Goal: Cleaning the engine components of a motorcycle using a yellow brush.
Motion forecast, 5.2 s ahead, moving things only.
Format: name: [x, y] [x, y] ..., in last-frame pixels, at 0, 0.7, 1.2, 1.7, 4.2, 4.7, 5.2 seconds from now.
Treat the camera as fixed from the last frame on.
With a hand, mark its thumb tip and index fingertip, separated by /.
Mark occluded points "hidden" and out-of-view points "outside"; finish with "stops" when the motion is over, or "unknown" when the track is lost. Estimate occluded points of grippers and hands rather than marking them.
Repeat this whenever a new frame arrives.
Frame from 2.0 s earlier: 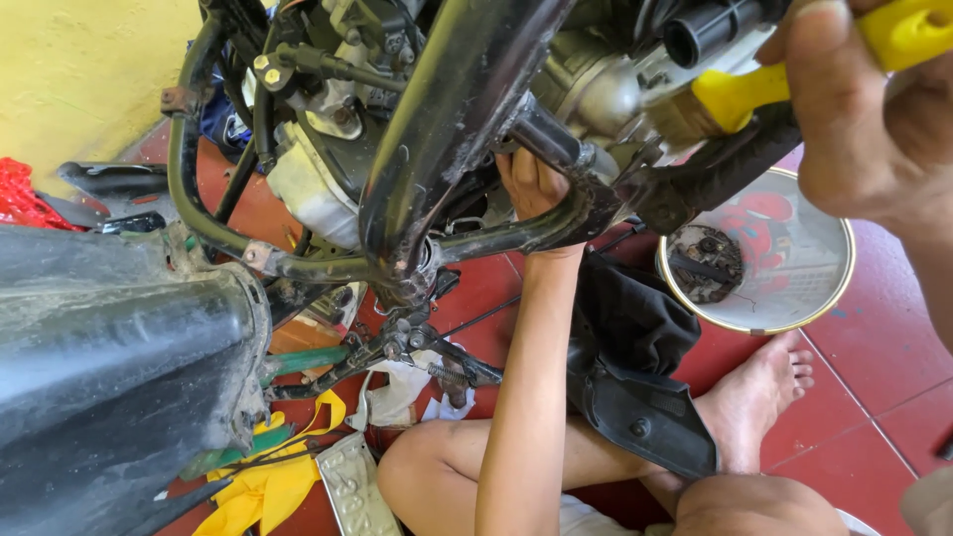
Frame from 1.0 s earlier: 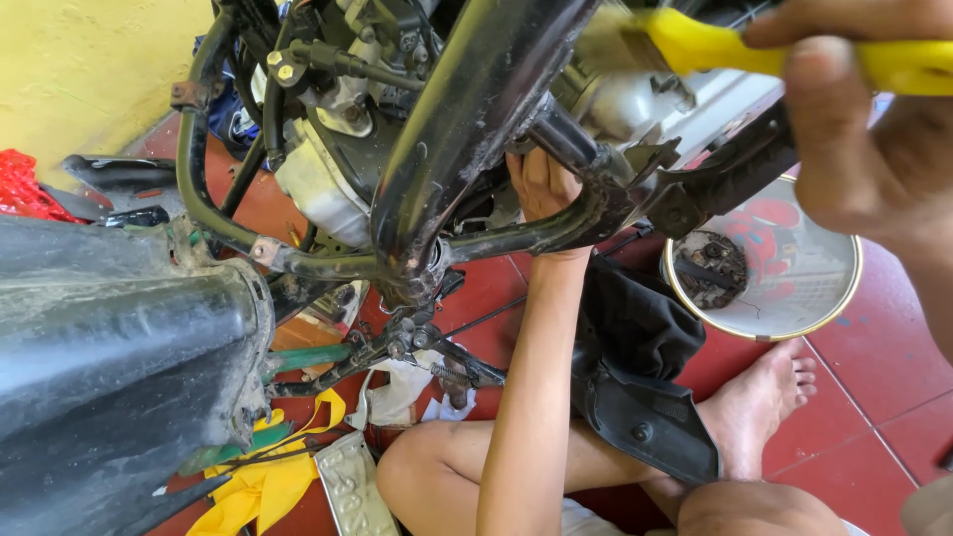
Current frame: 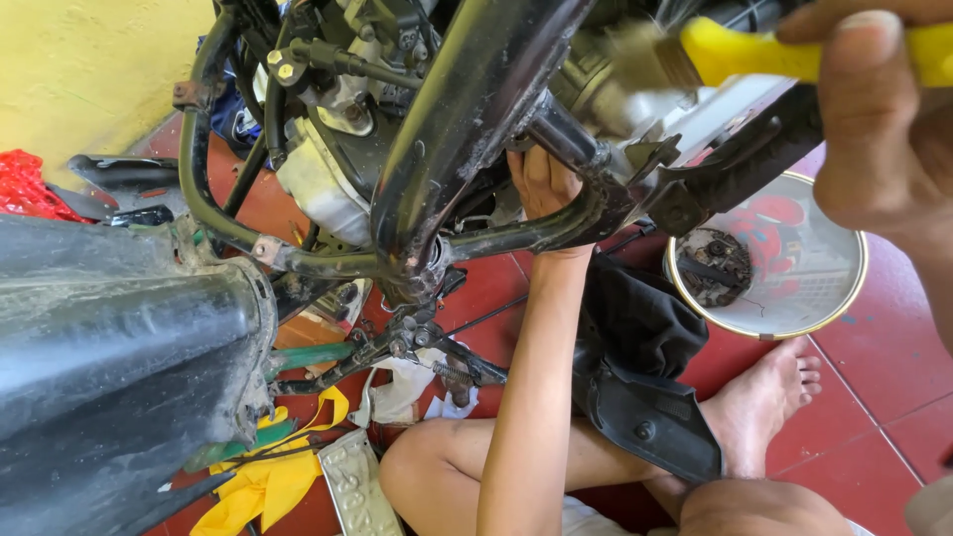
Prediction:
yellow paintbrush: [767, 57] [771, 90] [755, 64] [769, 75] hidden hidden hidden
right hand: [876, 11]/[811, 55] [876, 36]/[803, 76] [838, 25]/[785, 48] [824, 40]/[789, 56] unknown

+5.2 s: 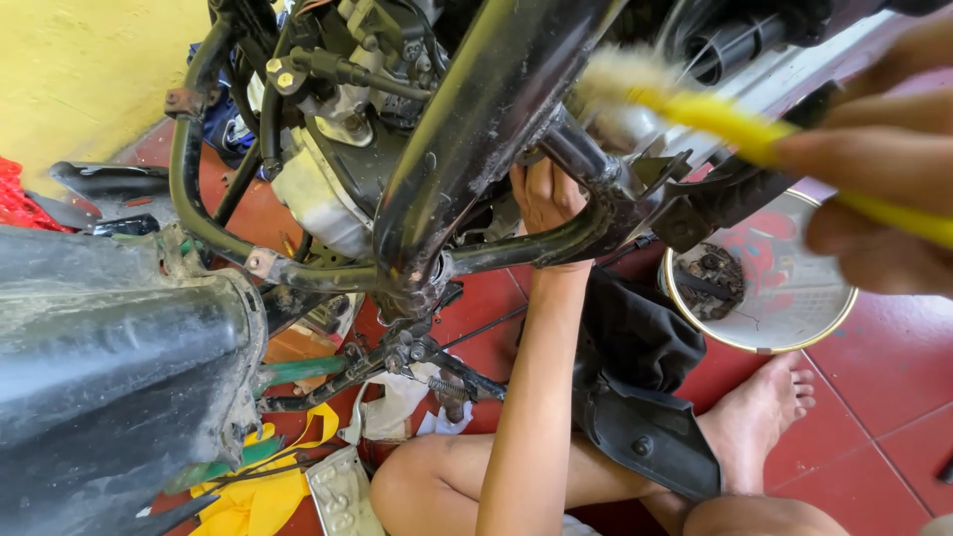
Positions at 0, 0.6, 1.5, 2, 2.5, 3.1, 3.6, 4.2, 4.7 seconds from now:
yellow paintbrush: hidden [742, 100] [747, 88] [760, 98] [776, 129] [774, 86] [771, 104] [803, 84] [767, 124]

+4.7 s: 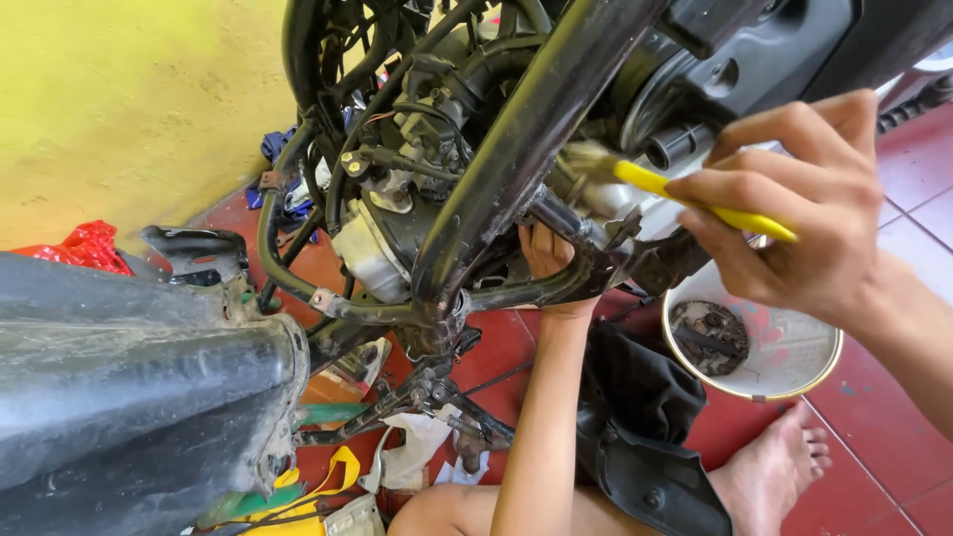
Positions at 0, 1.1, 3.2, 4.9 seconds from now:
yellow paintbrush: [682, 194] [700, 160] [677, 173] [733, 388]
left hand: [600, 230]/[567, 214] [607, 219]/[589, 176] [537, 234]/[519, 198] [603, 352]/[596, 325]
right hand: [699, 204]/[687, 191] [724, 189]/[694, 137] [582, 187]/[596, 181] [703, 409]/[691, 362]

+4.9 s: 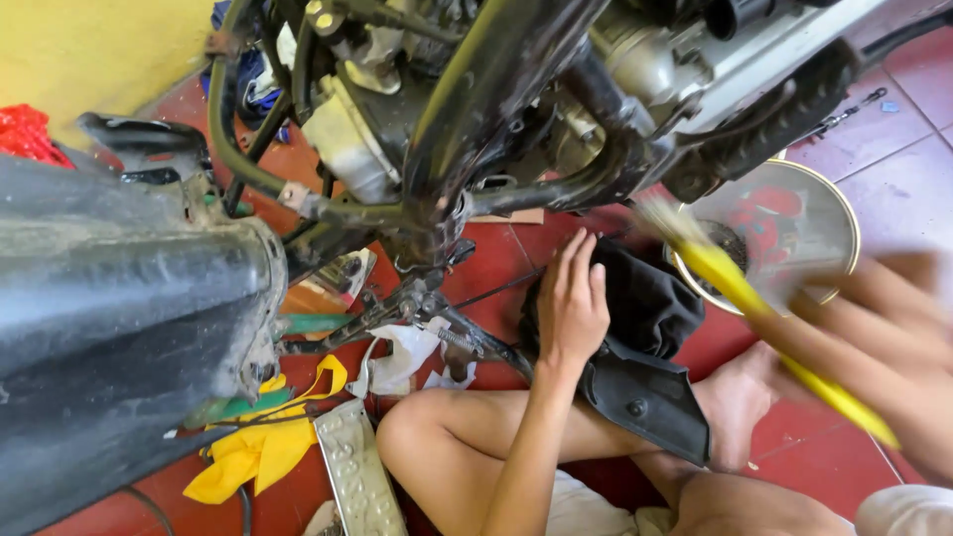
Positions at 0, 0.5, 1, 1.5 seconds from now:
yellow paintbrush: [752, 305] [623, 282] [695, 342] [660, 388]
left hand: [598, 266]/[592, 236] [616, 354]/[598, 318] [610, 370]/[581, 331] [592, 366]/[580, 340]
right hand: [713, 327]/[705, 276] [653, 288]/[650, 277] [670, 316]/[712, 332] [648, 324]/[651, 300]

